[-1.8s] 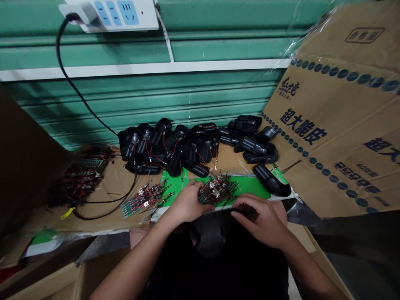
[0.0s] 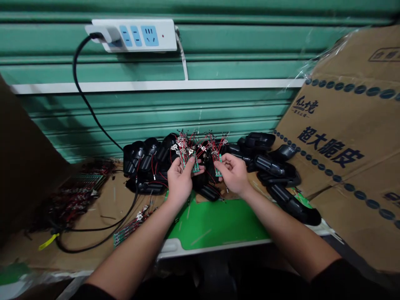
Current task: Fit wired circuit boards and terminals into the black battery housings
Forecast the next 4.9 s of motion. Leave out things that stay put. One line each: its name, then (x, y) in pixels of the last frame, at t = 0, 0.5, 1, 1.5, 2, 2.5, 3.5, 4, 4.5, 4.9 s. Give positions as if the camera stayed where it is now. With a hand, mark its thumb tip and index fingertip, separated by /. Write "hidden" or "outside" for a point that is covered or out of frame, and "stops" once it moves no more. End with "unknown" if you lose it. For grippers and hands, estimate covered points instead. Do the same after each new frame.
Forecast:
large panel of wired green circuit boards: (188, 153) (183, 154) (189, 156) (184, 154) (179, 153) (169, 151) (164, 150) (159, 148) (171, 153) (173, 151)
small strip of wired green circuit boards: (217, 157) (216, 159) (214, 160) (213, 160) (213, 159) (212, 158) (205, 169) (210, 166) (229, 148) (226, 148)
left hand: (198, 157)/(192, 158) (198, 159)/(188, 160) (203, 165)/(191, 162) (200, 162)/(189, 162) (194, 158)/(186, 159) (184, 151)/(179, 155) (183, 151)/(175, 153) (164, 143)/(164, 151) (178, 150)/(174, 155) (184, 151)/(179, 156)
right hand: (213, 163)/(220, 168) (213, 166)/(221, 171) (212, 168)/(218, 173) (212, 171)/(220, 176) (212, 171)/(221, 175) (214, 172)/(221, 177) (210, 182)/(220, 184) (216, 176)/(224, 180) (228, 153)/(229, 158) (227, 156)/(227, 162)

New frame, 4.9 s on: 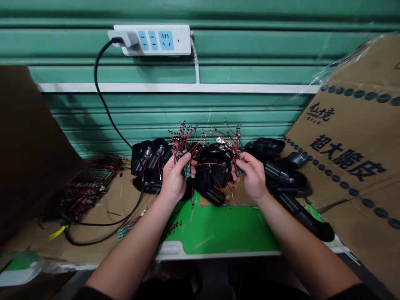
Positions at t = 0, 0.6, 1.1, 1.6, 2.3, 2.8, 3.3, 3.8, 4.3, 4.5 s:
large panel of wired green circuit boards: (182, 152) (166, 150) (170, 155) (175, 157) (170, 156) (169, 155) (170, 155) (156, 155) (156, 152) (160, 153)
small strip of wired green circuit boards: (235, 152) (226, 160) (221, 165) (221, 171) (221, 169) (220, 174) (220, 168) (227, 162) (223, 167) (215, 176)
left hand: (192, 152)/(187, 157) (176, 144)/(176, 148) (188, 151)/(185, 149) (196, 166)/(186, 161) (194, 161)/(183, 159) (197, 161)/(188, 161) (200, 163)/(191, 160) (182, 151)/(176, 152) (179, 146)/(180, 153) (185, 148)/(187, 155)
right hand: (235, 161)/(235, 167) (232, 163)/(232, 170) (229, 167)/(228, 174) (226, 173)/(227, 179) (229, 173)/(230, 179) (225, 175)/(225, 178) (225, 170)/(224, 172) (231, 165)/(230, 167) (228, 170)/(228, 170) (223, 177)/(222, 177)

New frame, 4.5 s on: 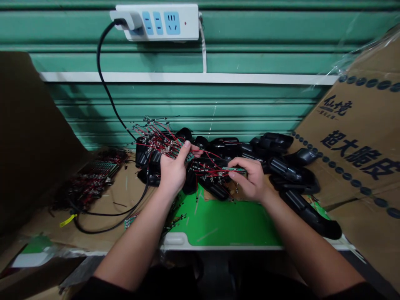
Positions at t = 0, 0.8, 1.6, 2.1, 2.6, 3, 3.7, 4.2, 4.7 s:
large panel of wired green circuit boards: (166, 145) (122, 148) (140, 188) (186, 173) (72, 183) (104, 185) (120, 190) stops
small strip of wired green circuit boards: (221, 170) (247, 142) (246, 144) (244, 145) (242, 146) (237, 151) (237, 153) (230, 158) (226, 168)
left hand: (192, 141)/(192, 148) (145, 148)/(140, 160) (150, 208)/(149, 203) (194, 181)/(188, 180) (87, 184)/(90, 187) (121, 186)/(101, 197) (164, 209)/(151, 187) (237, 168)/(229, 166) (230, 172)/(224, 176)
right hand: (229, 172)/(228, 171) (247, 155)/(245, 155) (241, 154)/(237, 148) (241, 150)/(239, 146) (244, 149)/(240, 147) (237, 154)/(236, 151) (235, 155)/(234, 154) (229, 162)/(231, 163) (224, 171)/(223, 175)

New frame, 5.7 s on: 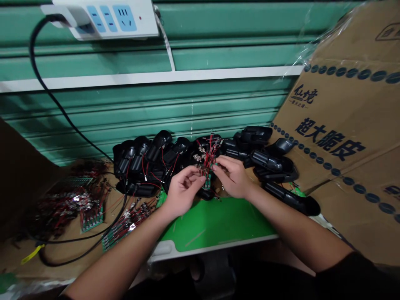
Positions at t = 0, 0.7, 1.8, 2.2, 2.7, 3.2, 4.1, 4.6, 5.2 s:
small strip of wired green circuit boards: (206, 167) (199, 169) (189, 168) (186, 167) (176, 161) (187, 167) (199, 206) (206, 226) (206, 226)
single green circuit board with wires and terminals: hidden (210, 164) (210, 167) (210, 166) (208, 165) (203, 171) (211, 162) (205, 171) (204, 177)
left hand: (209, 177)/(202, 177) (202, 171)/(199, 171) (191, 166)/(188, 171) (190, 163)/(187, 168) (180, 157)/(178, 165) (188, 166)/(189, 167) unknown
right hand: (213, 167)/(215, 172) (213, 168)/(215, 175) (213, 171)/(221, 182) (214, 171)/(218, 180) (212, 169)/(213, 174) (207, 177)/(205, 177) (209, 164)/(209, 168) (205, 172)/(207, 175) (201, 179)/(210, 183)

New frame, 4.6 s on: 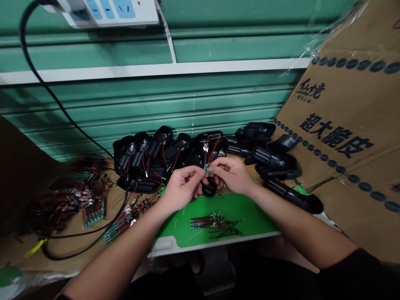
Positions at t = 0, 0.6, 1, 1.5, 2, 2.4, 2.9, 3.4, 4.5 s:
single green circuit board with wires and terminals: (206, 167) (205, 173) (200, 165) (205, 168) (199, 161) (203, 161) (203, 165) (196, 161) (215, 170)
single green circuit board with wires and terminals: hidden hidden (215, 163) (217, 161) (234, 173) (233, 195) stops
black plastic battery housing: (269, 157) (269, 157) (269, 157) (269, 157) (269, 157) (270, 157) (219, 157) (187, 184) (192, 166)
left hand: (210, 171)/(207, 181) (205, 179)/(205, 185) (199, 171)/(201, 172) (202, 174)/(204, 174) (197, 168)/(198, 168) (204, 167)/(205, 170) (201, 170)/(203, 175) (196, 166)/(198, 172) (204, 170)/(183, 144)
right hand: (207, 169)/(209, 172) (203, 175)/(212, 179) (207, 170)/(214, 175) (208, 171)/(215, 176) (230, 186)/(241, 187) (252, 161)/(256, 145) (228, 159)/(217, 148) (208, 186)/(196, 188) (215, 170)/(209, 168)

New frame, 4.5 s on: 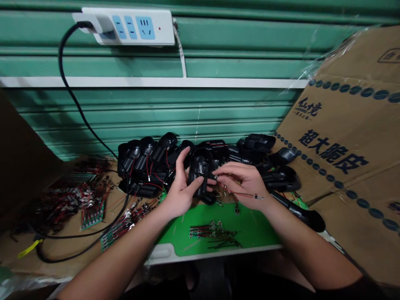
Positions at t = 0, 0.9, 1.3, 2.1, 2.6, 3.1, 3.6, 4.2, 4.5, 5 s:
single green circuit board with wires and terminals: (218, 178) (215, 176) (214, 175) (215, 176) (215, 177) (216, 179) (214, 178) (211, 179) stops
black plastic battery housing: (199, 172) (206, 178) (206, 178) (207, 179) (207, 179) (208, 181) (206, 179) (202, 181) stops
left hand: (208, 177)/(188, 150) (214, 184)/(206, 168) (215, 185)/(204, 167) (216, 187)/(206, 166) (215, 188)/(206, 165) (215, 189)/(207, 167) (213, 186)/(205, 165) (213, 184)/(209, 173) (215, 183)/(208, 179) (214, 181)/(207, 180)
right hand: (218, 178)/(212, 175) (213, 175)/(212, 172) (211, 175)/(213, 173) (211, 175)/(216, 176) (213, 174)/(217, 175) (214, 175)/(219, 189) (211, 177)/(216, 190) (206, 181)/(213, 188) (206, 185)/(212, 189) (209, 186)/(214, 197)

